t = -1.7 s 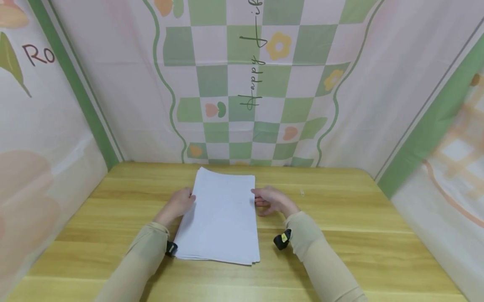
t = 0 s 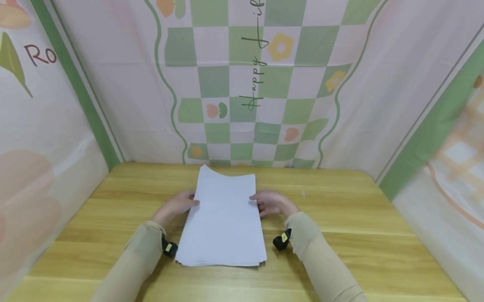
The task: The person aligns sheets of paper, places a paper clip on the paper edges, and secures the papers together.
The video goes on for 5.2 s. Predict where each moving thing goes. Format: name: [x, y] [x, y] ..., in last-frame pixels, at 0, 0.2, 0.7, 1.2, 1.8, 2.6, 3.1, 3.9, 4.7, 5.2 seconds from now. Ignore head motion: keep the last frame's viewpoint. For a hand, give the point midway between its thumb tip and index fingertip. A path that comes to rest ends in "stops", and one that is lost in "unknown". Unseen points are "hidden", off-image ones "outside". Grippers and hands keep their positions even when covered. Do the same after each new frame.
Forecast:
stack of white paper sheets: [225, 218] [226, 219] [225, 217] [224, 216] [224, 212] [223, 205] [223, 201] [223, 194] [224, 186] [222, 183]
left hand: [208, 200] [208, 200] [208, 200] [207, 197] [204, 192] [201, 187] [202, 185] [202, 180] [201, 176] [199, 173]
right hand: [262, 197] [262, 198] [260, 200] [262, 200] [260, 197] [262, 190] [262, 186] [262, 178] [261, 173] [260, 170]

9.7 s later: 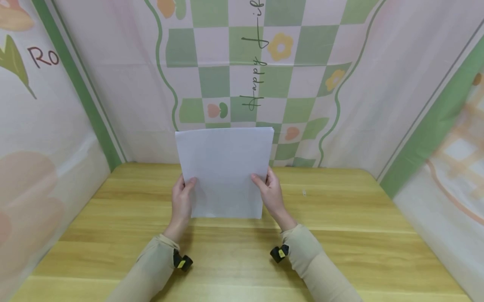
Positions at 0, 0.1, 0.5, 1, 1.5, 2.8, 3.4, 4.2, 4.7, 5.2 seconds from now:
left hand: [204, 173] [204, 173] [205, 173] [204, 172] [204, 175] [211, 188] [213, 187] [214, 191] [212, 198] [212, 197]
right hand: [263, 167] [264, 167] [264, 166] [263, 166] [263, 169] [261, 187] [261, 186] [262, 197] stops

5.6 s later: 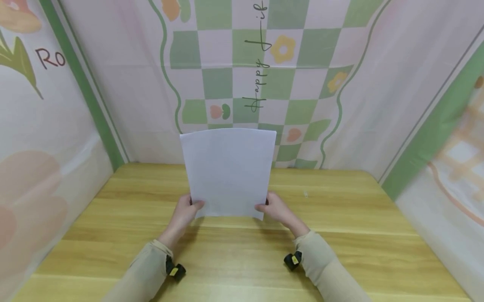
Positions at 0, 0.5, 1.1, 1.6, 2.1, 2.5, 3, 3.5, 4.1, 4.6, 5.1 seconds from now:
left hand: [213, 197] [213, 195] [214, 195] [214, 191] [214, 191] [216, 189] [215, 186] [215, 186] [216, 183] stops
right hand: [263, 200] [265, 199] [265, 198] [264, 192] [265, 189] [264, 186] [263, 182] [264, 181] [265, 178] unknown

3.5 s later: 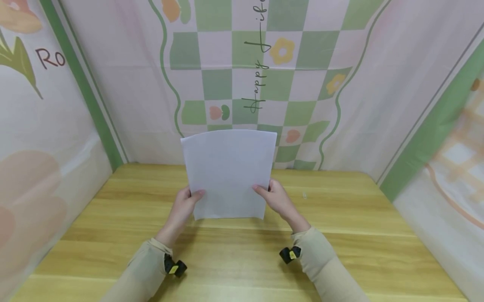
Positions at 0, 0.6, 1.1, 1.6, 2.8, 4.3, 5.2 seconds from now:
left hand: [214, 186] [215, 183] [214, 181] [213, 182] [212, 175] [208, 166] [203, 159]

